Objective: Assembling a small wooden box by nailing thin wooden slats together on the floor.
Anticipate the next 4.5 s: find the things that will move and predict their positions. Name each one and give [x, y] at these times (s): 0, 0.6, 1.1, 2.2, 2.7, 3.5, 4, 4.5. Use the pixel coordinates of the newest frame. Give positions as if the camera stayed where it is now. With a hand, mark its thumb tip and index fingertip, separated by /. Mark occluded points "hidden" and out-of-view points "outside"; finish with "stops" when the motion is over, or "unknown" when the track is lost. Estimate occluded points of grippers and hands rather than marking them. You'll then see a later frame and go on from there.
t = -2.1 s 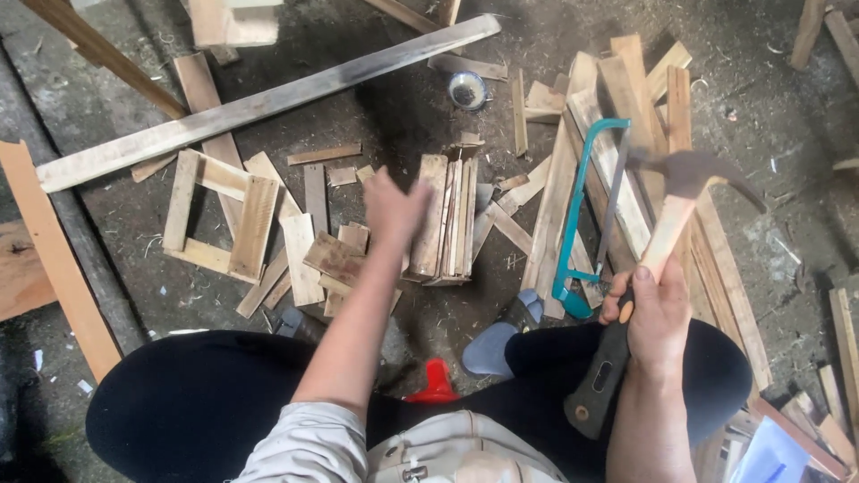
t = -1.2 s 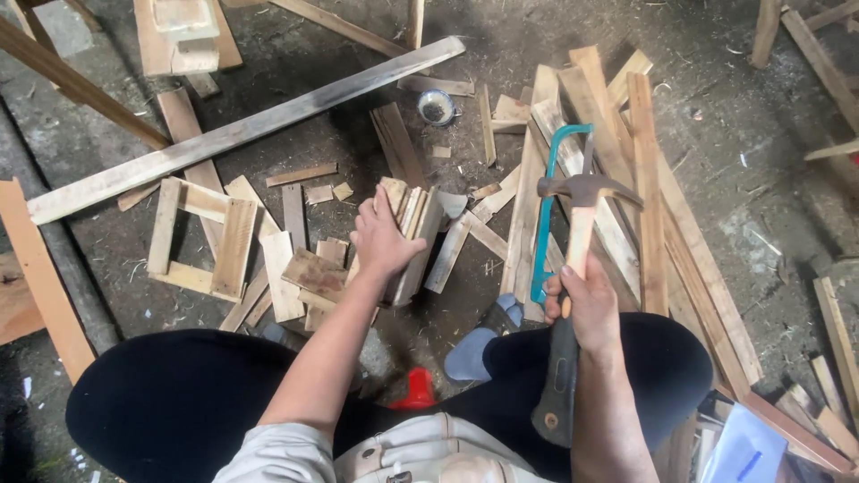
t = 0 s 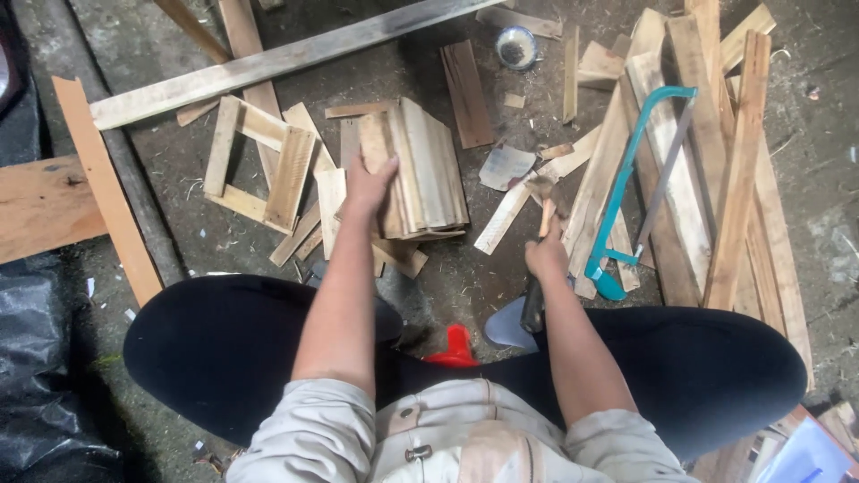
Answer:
claw hammer: [542, 244] [511, 259] [492, 278] stops
wooden slat box: [409, 172] [410, 173] [389, 172] [381, 178] [373, 171] [415, 168] [411, 161] [422, 186]
left hand: [398, 156]/[369, 152] [399, 160]/[382, 166] [334, 158]/[335, 174] [278, 217]/[298, 226] [262, 237]/[289, 239] [282, 212]/[317, 202] [294, 176]/[335, 172] [310, 172]/[352, 169]
right hand: [534, 243]/[556, 218] [503, 261]/[518, 229] [447, 235]/[465, 208] [462, 180]/[469, 168] [441, 192]/[442, 176] [480, 175]/[461, 168] [526, 160]/[505, 159] [503, 192]/[517, 160]

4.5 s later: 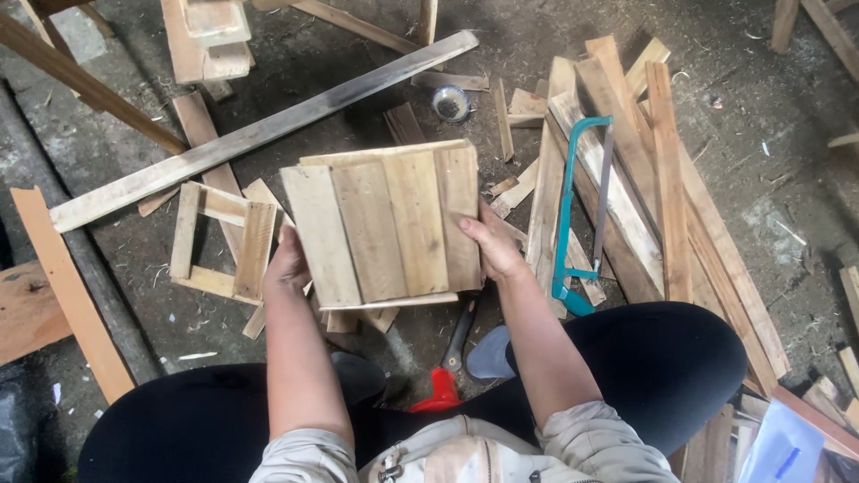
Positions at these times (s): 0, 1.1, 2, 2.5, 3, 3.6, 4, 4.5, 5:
wooden slat box: [385, 225] [412, 246] [417, 251] [420, 247] [422, 246] [425, 243] [425, 243] [414, 238] [409, 248]
wide brown wooden slat: [404, 125] [404, 125] [404, 125] [391, 50] [381, 31] [389, 70] [348, 206] [355, 219] [327, 242]
left hand: [278, 226]/[320, 217] [321, 211]/[346, 222] [374, 219]/[368, 206] [372, 201]/[374, 191] [374, 193]/[376, 184] [311, 185]/[356, 169] [352, 207]/[352, 218] [342, 191]/[365, 192] [314, 189]/[351, 188]
right hand: [457, 221]/[469, 190] [464, 273]/[467, 233] [488, 223]/[484, 212] [445, 184]/[440, 172] [434, 159]/[435, 155] [517, 142]/[507, 144] [535, 186]/[496, 201] [500, 218]/[496, 227] [493, 223]/[492, 222]

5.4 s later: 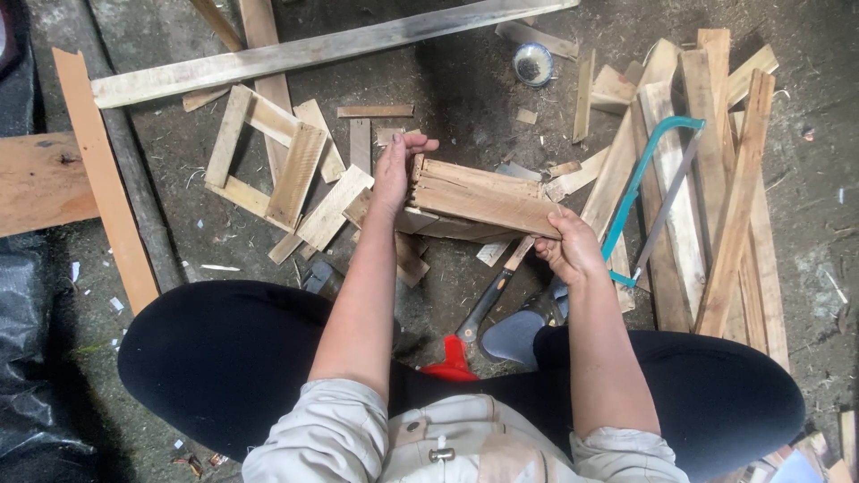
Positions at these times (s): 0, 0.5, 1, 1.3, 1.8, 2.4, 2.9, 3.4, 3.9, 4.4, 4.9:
wide brown wooden slat: [487, 200] [484, 198] [489, 201] [491, 203] [495, 198] [494, 191] [490, 191] [494, 193] [505, 194] [524, 198] [538, 201]
left hand: [392, 135]/[424, 139] [445, 168]/[439, 146] [441, 179]/[439, 165] [423, 148]/[438, 143] [418, 146]/[430, 137] [413, 150]/[424, 138] [413, 147]/[422, 135] [458, 186]/[438, 147] [457, 190]/[442, 166] [488, 180]/[469, 171] [485, 166]/[467, 171]
right hand: [554, 212]/[554, 204] [549, 211]/[555, 196] [546, 216]/[550, 208] [552, 212]/[547, 209] [560, 206]/[556, 200] [562, 205]/[561, 209] [561, 205]/[555, 205] [555, 208]/[556, 205] [544, 209]/[550, 212] [539, 201]/[539, 208] [547, 191]/[544, 206]

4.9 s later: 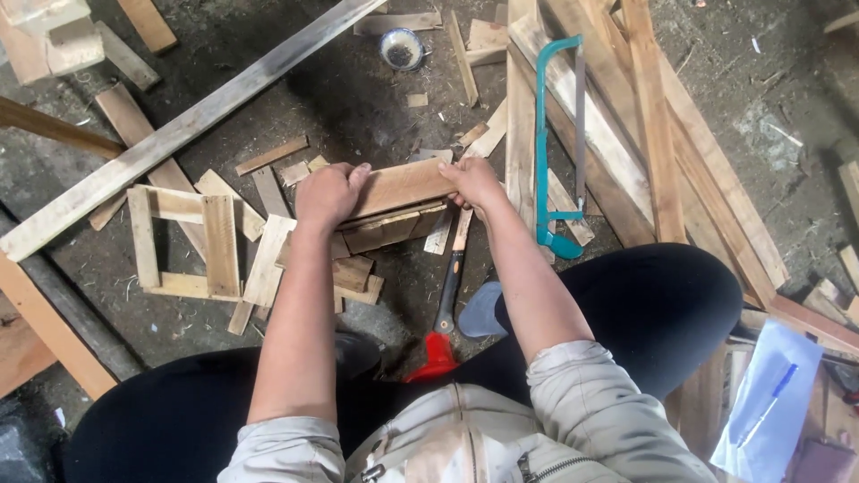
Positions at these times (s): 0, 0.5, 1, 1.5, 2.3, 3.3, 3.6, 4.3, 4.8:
wide brown wooden slat: [396, 188] [397, 184] [394, 186] [396, 183] [394, 187] [372, 176] [374, 181] stops
left hand: [362, 168]/[356, 177] [361, 171]/[357, 175] [375, 179]/[354, 162] [380, 176]/[353, 172] [362, 173]/[351, 167] [291, 183]/[290, 185] [298, 187]/[294, 190] [303, 187]/[296, 191] [303, 185]/[296, 181]
right hand: [444, 164]/[450, 179] [442, 163]/[449, 176] [442, 167]/[449, 176] [433, 95]/[476, 55] [431, 165]/[432, 155] [446, 145]/[453, 143] [442, 153]/[451, 150] [441, 167]/[449, 154] [442, 164]/[448, 151]

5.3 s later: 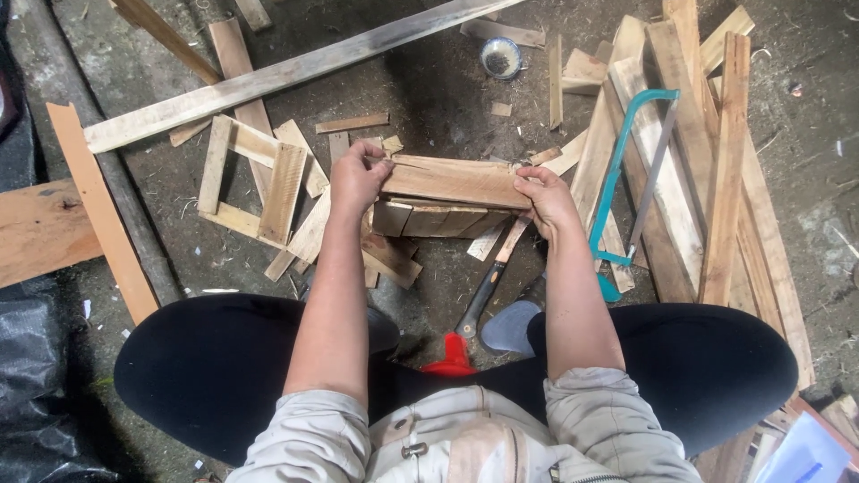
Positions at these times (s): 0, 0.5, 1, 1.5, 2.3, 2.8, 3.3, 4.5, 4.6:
wide brown wooden slat: [456, 182] [460, 184] [467, 171] [491, 174] [473, 178] [457, 190] [456, 189] [448, 183] [448, 184]
left hand: [390, 166]/[384, 159] [392, 160]/[383, 155] [421, 139]/[408, 132] [493, 148]/[457, 128] [425, 163]/[415, 142] [392, 181]/[384, 168] [387, 177]/[381, 171] stops
right hand: [517, 181]/[525, 171] [522, 175]/[530, 164] [531, 177]/[532, 170] [536, 186]/[538, 176] [523, 186]/[524, 182] [521, 195]/[523, 204] [518, 187]/[525, 199] stops

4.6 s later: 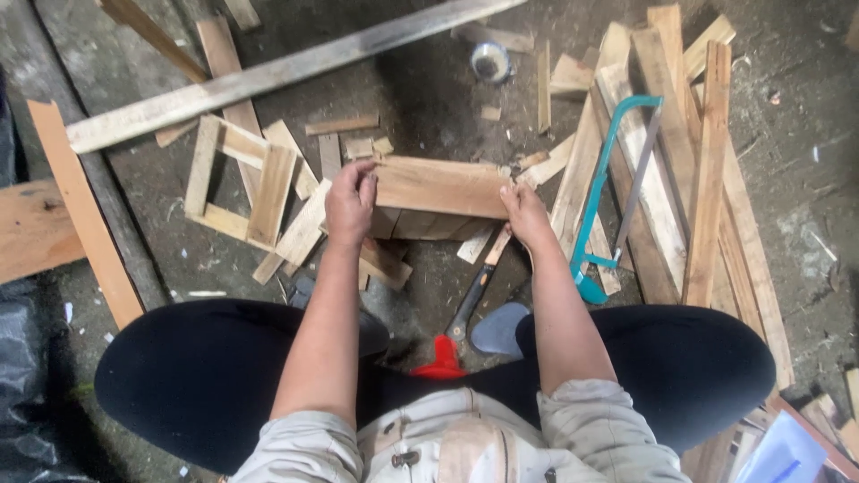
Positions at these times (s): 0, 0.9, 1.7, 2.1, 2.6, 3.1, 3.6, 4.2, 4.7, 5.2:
claw hammer: [489, 266] [483, 275] [548, 240] [538, 270] [539, 266] [528, 264] [448, 248] [473, 238] [538, 269] [490, 268]
wooden slat box: [432, 219] [432, 219] [432, 219] [432, 219] [432, 219] [432, 219] [417, 212] [412, 203] [445, 211] [445, 211]
wide brown wooden slat: [440, 188] [442, 191] [441, 180] [442, 180] [439, 179] [441, 181] [423, 185] [430, 167] [436, 152] [440, 123]
left hand: [373, 179]/[374, 168] [381, 185]/[377, 174] [381, 174]/[376, 165] [383, 172]/[376, 164] [379, 171]/[374, 165] [391, 182]/[379, 160] [395, 201]/[359, 160] [382, 189]/[340, 142] [425, 161]/[415, 127] [428, 127]/[418, 119]
right hand: [506, 190]/[509, 205] [483, 265]/[511, 258] [543, 203]/[539, 212] [526, 240]/[536, 215] [529, 235]/[535, 214] [511, 235]/[516, 215] [419, 219]/[420, 161] [450, 216]/[453, 162] [529, 252]/[548, 227] [505, 246]/[513, 240]

